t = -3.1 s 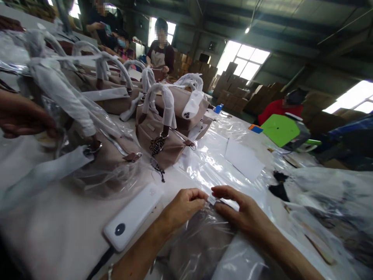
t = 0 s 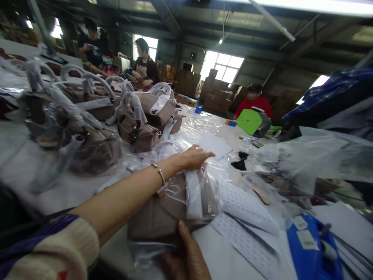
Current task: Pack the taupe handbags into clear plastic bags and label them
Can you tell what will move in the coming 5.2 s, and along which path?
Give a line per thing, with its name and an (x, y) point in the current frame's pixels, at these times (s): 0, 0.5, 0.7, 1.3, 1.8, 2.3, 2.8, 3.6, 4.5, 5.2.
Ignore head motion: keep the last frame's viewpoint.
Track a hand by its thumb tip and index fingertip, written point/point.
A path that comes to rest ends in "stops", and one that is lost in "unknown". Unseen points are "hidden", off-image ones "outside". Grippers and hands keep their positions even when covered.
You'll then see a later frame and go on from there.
taupe handbag in clear plastic bag: (172, 201) (171, 185) (171, 186) (172, 185) (173, 186) (173, 185) (174, 184) (177, 183) (173, 182) (172, 181)
left hand: (201, 161)/(214, 156) (190, 209)/(196, 195) (184, 213)/(190, 200) (181, 210)/(188, 201) (181, 210)/(188, 201) (181, 210)/(188, 201) (180, 210)/(188, 201) (197, 210)/(200, 198) (198, 206)/(199, 207) (195, 205)/(200, 205)
right hand: (181, 223)/(177, 218) (224, 225)/(225, 223) (209, 223)/(213, 213) (211, 219)/(211, 215) (213, 220)/(212, 215) (202, 218)/(206, 204) (203, 217)/(205, 207) (204, 211)/(204, 205) (207, 211)/(204, 210) (210, 206)/(208, 209)

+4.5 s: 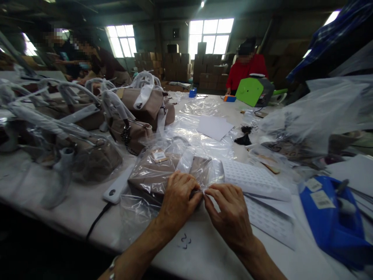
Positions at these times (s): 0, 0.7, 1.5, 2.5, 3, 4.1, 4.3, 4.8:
left hand: (199, 191)/(200, 193) (197, 191)/(200, 190) (199, 192)/(206, 188) (200, 191)/(200, 194) stops
right hand: (209, 195)/(205, 195) (211, 190)/(209, 193) (209, 197)/(208, 193) (209, 198)/(206, 197) (210, 197)/(206, 201) (215, 199)/(212, 199) (217, 198)/(211, 192) (208, 197)/(206, 195)

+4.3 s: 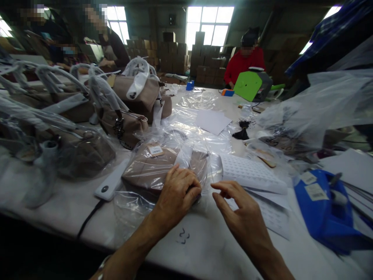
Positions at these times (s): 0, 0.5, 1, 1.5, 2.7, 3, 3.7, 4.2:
small white sticker label: (206, 193) (201, 190) (200, 191) (200, 191) (198, 191) (202, 190) (210, 197) (206, 199)
left hand: (198, 187)/(200, 192) (197, 182)/(199, 191) (195, 182)/(198, 190) (196, 182)/(198, 191) (194, 181)/(199, 190) (196, 182)/(197, 191) (211, 201)/(209, 203) (203, 198)/(205, 204)
right hand: (218, 194)/(212, 188) (209, 193)/(206, 191) (208, 193)/(205, 190) (206, 192)/(204, 191) (204, 193)/(201, 191) (205, 191)/(205, 193) (213, 199)/(212, 201) (209, 200)/(208, 205)

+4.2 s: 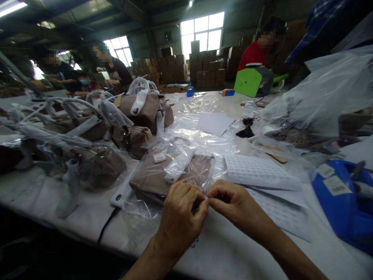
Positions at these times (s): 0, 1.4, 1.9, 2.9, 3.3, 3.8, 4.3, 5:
small white sticker label: (206, 199) (203, 198) (202, 201) (202, 202) (201, 203) (199, 205) (197, 207) (191, 197)
left hand: (203, 199)/(205, 204) (199, 200)/(202, 206) (195, 200)/(201, 207) (195, 199)/(200, 207) (194, 200)/(196, 209) (192, 201)/(196, 209) (194, 204)/(195, 212) (189, 197)/(184, 204)
right hand: (209, 200)/(209, 205) (209, 202)/(204, 208) (208, 201)/(204, 208) (209, 200)/(205, 208) (210, 201)/(206, 208) (211, 200)/(207, 208) (212, 202)/(208, 210) (212, 202)/(209, 193)

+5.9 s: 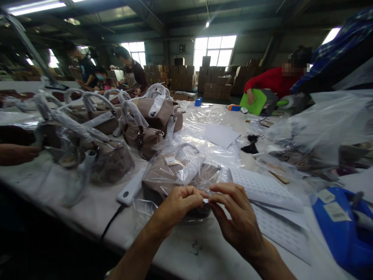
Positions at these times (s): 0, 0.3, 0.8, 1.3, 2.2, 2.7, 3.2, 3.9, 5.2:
taupe handbag in clear plastic bag: (181, 179) (181, 179) (181, 178) (181, 179) (181, 178) (182, 180) (189, 182) (177, 172) (193, 183)
small white sticker label: (206, 200) (228, 194) (220, 198) (218, 203) hidden hidden hidden hidden hidden
left hand: (204, 197)/(200, 205) (205, 217)/(214, 210) (208, 219)/(218, 213) (207, 218)/(217, 212) (205, 219)/(217, 213) (149, 161)/(145, 154) (167, 150)/(166, 152) (109, 138)/(112, 136) unknown
right hand: (216, 201)/(211, 201) (229, 193)/(232, 201) (224, 201)/(227, 206) (222, 202)/(223, 207) (222, 198)/(226, 186) (231, 175)/(235, 160) (204, 152)/(209, 159) unknown

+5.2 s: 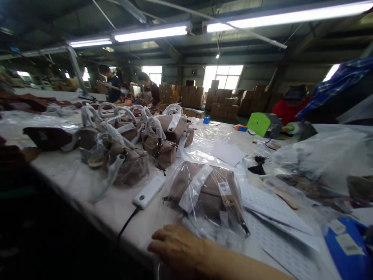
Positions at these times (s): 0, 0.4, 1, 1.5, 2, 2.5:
taupe handbag in clear plastic bag: (204, 194) (203, 192) (199, 190) (201, 189) (206, 187) (204, 184)
right hand: (158, 268)/(150, 259) (197, 194)/(195, 185) (246, 243)/(246, 243) outside outside (199, 243)/(198, 225)

